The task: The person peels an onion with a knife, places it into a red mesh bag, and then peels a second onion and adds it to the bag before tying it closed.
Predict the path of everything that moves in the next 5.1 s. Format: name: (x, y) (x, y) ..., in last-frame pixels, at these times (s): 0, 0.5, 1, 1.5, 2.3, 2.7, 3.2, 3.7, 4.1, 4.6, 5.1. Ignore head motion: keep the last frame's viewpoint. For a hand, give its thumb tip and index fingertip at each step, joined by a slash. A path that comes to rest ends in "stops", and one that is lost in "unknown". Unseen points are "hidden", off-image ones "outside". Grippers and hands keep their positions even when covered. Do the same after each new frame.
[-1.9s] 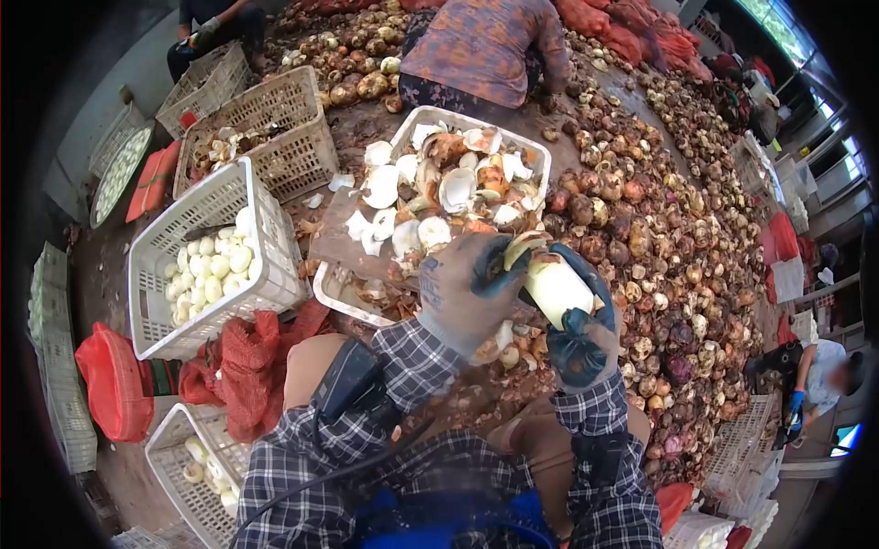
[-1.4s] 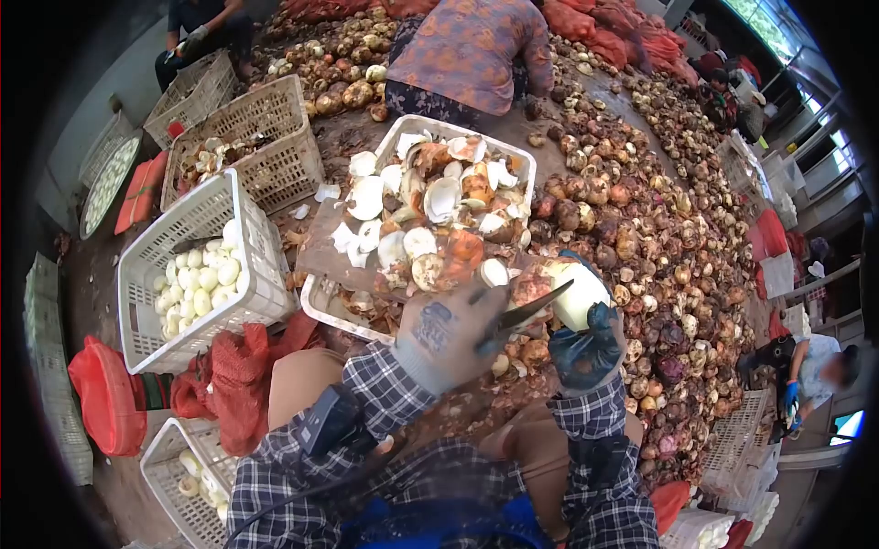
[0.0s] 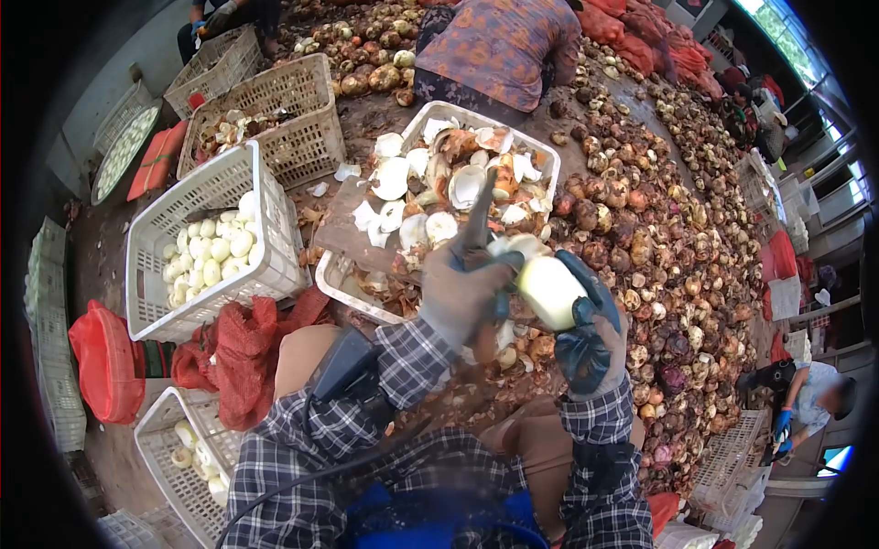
dark-bladed knife: (475, 240) (490, 248) (487, 268) (494, 273) (498, 265) (461, 239) (503, 314) (500, 307) (496, 305) (486, 255) (494, 301)
white onion, partly peeled: (552, 291) (573, 322) (550, 292) (545, 307) (535, 316) (530, 307) (565, 307) (553, 309) (553, 309) (555, 304) (563, 300)
left hand: (518, 264)/(511, 250) (522, 267)/(505, 251) (510, 282)/(519, 277) (530, 273)/(518, 268) (528, 286)/(514, 265) (492, 250)/(487, 252) (478, 328)/(509, 277) (491, 322)/(516, 271) (479, 322)/(498, 272) (504, 305)/(504, 250) (516, 353)/(504, 334)
right hand: (588, 308)/(572, 263) (609, 333)/(571, 261) (540, 315)/(573, 254) (525, 337)/(564, 267) (504, 347)/(554, 260) (494, 341)/(557, 257) (538, 337)/(587, 258) (523, 336)/(578, 258) (519, 332)/(581, 257) (558, 328)/(570, 257) (590, 301)/(572, 261)

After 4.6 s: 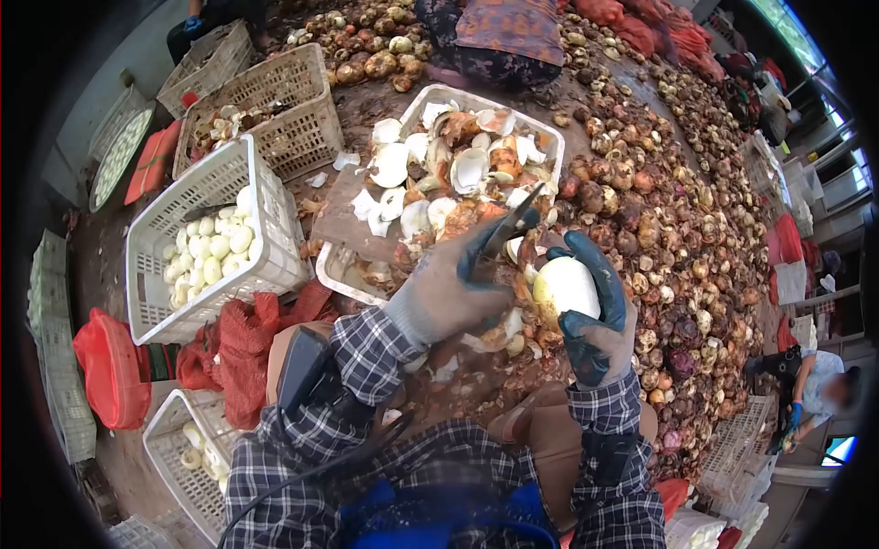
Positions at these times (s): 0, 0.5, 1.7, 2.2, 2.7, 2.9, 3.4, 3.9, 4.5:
dark-bladed knife: (492, 242) (502, 291) (527, 284) (516, 251) (514, 248) (509, 253) (498, 264) (502, 278) (506, 293)
large brown-skinned onion: hidden hidden hidden (627, 335) (579, 325) (610, 317) (711, 259) (506, 295) (503, 269)
left hand: (512, 294)/(510, 236) (527, 346)/(514, 325) (554, 295)/(549, 294) (542, 260)/(533, 272) (535, 261)/(517, 265) (533, 265)/(517, 269) (513, 279)/(513, 264) (523, 300)/(511, 274) (512, 310)/(501, 276)
right hand: (570, 318)/(580, 242) (603, 288)/(582, 246) (677, 508)/(685, 496) (613, 286)/(610, 278) (545, 332)/(563, 347) (588, 330)/(579, 324) (618, 278)/(609, 233) (519, 315)/(539, 256) (550, 314)/(555, 261)

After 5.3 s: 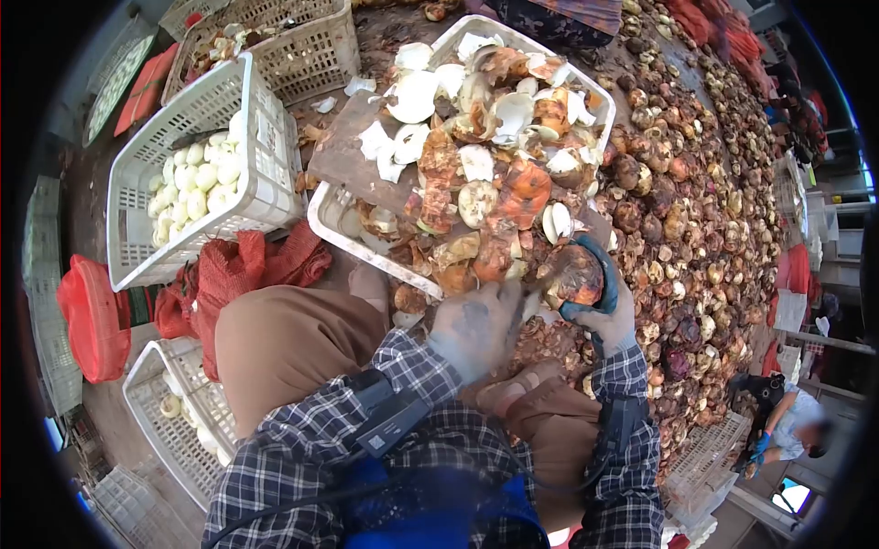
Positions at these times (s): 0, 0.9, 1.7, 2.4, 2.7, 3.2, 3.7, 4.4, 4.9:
dark-bladed knife: (519, 313) (521, 289) (525, 285) (538, 291) (544, 285) (544, 277) (529, 283) (519, 282) (528, 275)
large brown-skinned onion: (570, 277) (579, 271) (581, 268) (585, 259) (586, 265) (596, 277) (561, 303) (585, 303) (576, 301)
left hand: (511, 324)/(509, 287) (507, 304)/(504, 268) (520, 302)/(513, 275) (530, 325)/(521, 291) (531, 318)/(522, 281) (537, 308)/(520, 276) (529, 302)/(504, 289) (519, 305)/(501, 287) (529, 292)/(511, 283)
right hand: (565, 316)/(588, 252) (555, 305)/(582, 248) (566, 305)/(590, 250) (561, 303)/(587, 250) (558, 303)/(586, 249) (558, 300)/(585, 249) (581, 319)/(595, 260) (559, 295)/(587, 243) (598, 261)/(606, 249)

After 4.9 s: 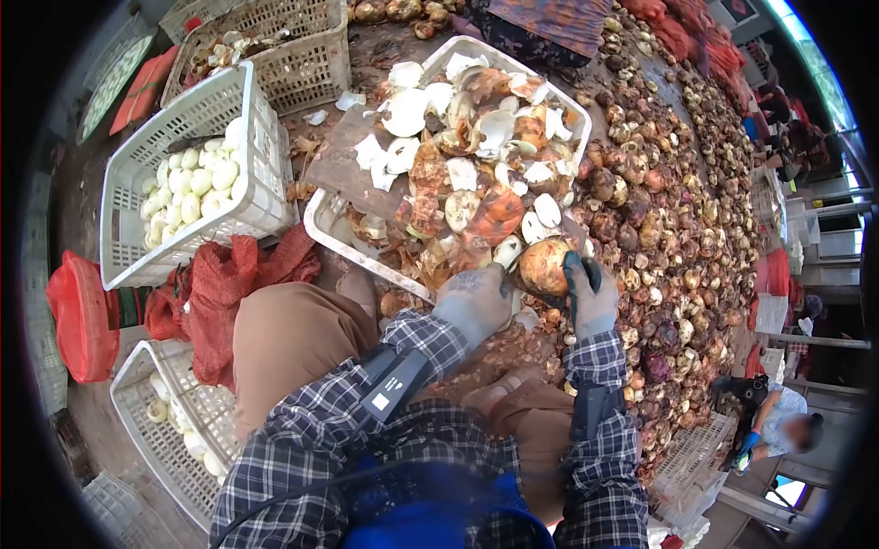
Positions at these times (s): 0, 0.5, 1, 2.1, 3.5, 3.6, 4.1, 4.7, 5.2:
dark-bladed knife: (508, 276) (503, 279) (518, 299) hidden (576, 213) (582, 207) (612, 311) (610, 310) (596, 315)
large brown-skinned onion: (547, 266) (546, 269) (538, 271) (528, 263) (623, 253) (627, 253) (682, 284) (695, 284) (678, 271)
left hand: (510, 291)/(493, 284) (508, 295)/(494, 280) (509, 321)/(502, 299) (498, 302)/(485, 282) (603, 233)/(592, 234) (612, 238)/(596, 217) (585, 332)/(621, 286) (580, 345)/(615, 292) (569, 342)/(601, 291)
right hand: (574, 263)/(581, 252) (580, 248)/(583, 236) (572, 258)/(562, 244) (556, 244)/(558, 234) (674, 269)/(635, 236) (684, 266)/(634, 226) (689, 323)/(700, 246) (688, 317)/(717, 247) (713, 299)/(689, 254)

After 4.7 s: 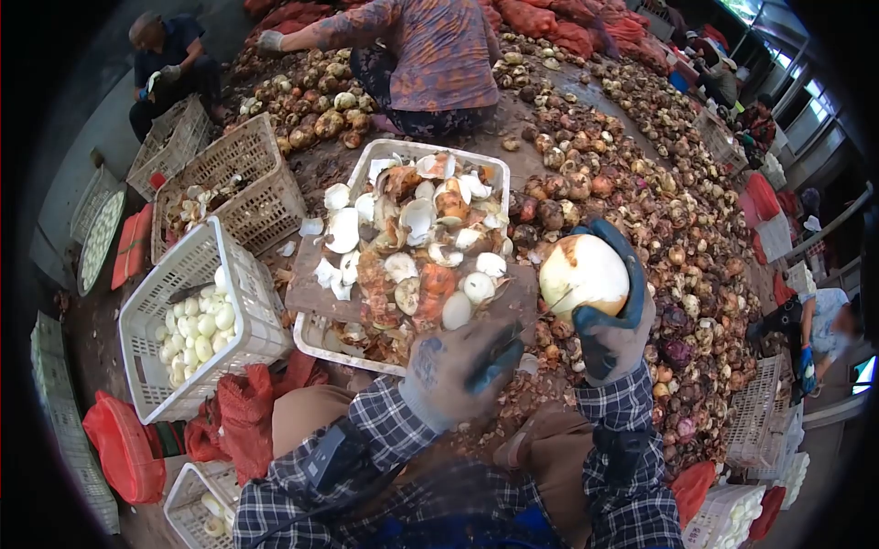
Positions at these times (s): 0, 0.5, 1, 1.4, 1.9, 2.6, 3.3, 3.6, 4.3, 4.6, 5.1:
dark-bladed knife: (519, 334) (516, 342) (519, 333) (517, 326) (518, 327) (515, 327) (510, 327) (502, 320) (504, 326) stops
large brown-skinned onion: (584, 277) (585, 270) (565, 277) (565, 279) (566, 280) (566, 279) (561, 281) (563, 278) (589, 279) stops
left hand: (506, 371)/(516, 318) (503, 372)/(510, 321) (497, 359)/(503, 297) (486, 340)/(494, 286) (491, 344)/(500, 289) (478, 344)/(490, 290) (479, 346)/(492, 288) (477, 346)/(484, 283) (479, 360)/(497, 293) (492, 362)/(503, 301) (472, 360)/(493, 295)
right hand: (574, 311)/(606, 230) (626, 278)/(596, 248) (615, 275)/(575, 248) (614, 276)/(577, 251) (620, 275)/(576, 250) (620, 273)/(570, 249) (611, 279)/(572, 251) (591, 287)/(570, 263) (572, 309)/(618, 238) (572, 314)/(620, 242) (548, 318)/(617, 238)

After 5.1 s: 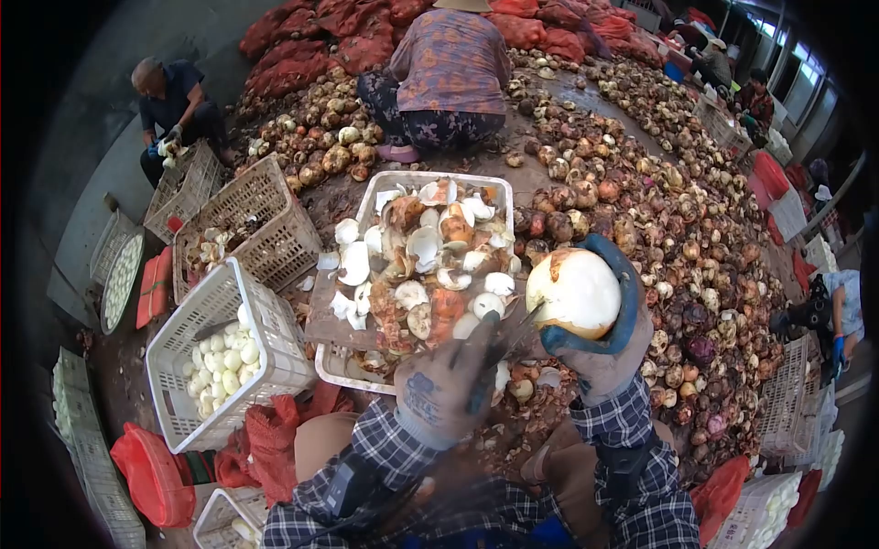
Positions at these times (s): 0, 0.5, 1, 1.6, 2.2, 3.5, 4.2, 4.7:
dark-bladed knife: (505, 343) (509, 351) (499, 347) (496, 361) (512, 358) (494, 340) (482, 338) (455, 323)
large brown-skinned onion: (573, 294) (567, 298) (556, 305) (579, 289) (558, 298) (542, 315) stops
left hand: (475, 379)/(488, 316) (473, 383)/(497, 327) (482, 391)/(494, 334) (491, 388)/(501, 344) (494, 394)/(499, 323) (471, 357)/(471, 298) (468, 363)/(471, 302) (462, 348)/(462, 311)
right hand: (535, 334)/(603, 247) (539, 336)/(592, 250) (525, 355)/(576, 253) (572, 329)/(599, 240) (607, 293)/(557, 268) (582, 299)/(550, 282) (561, 316)/(554, 271) (562, 320)/(552, 274)

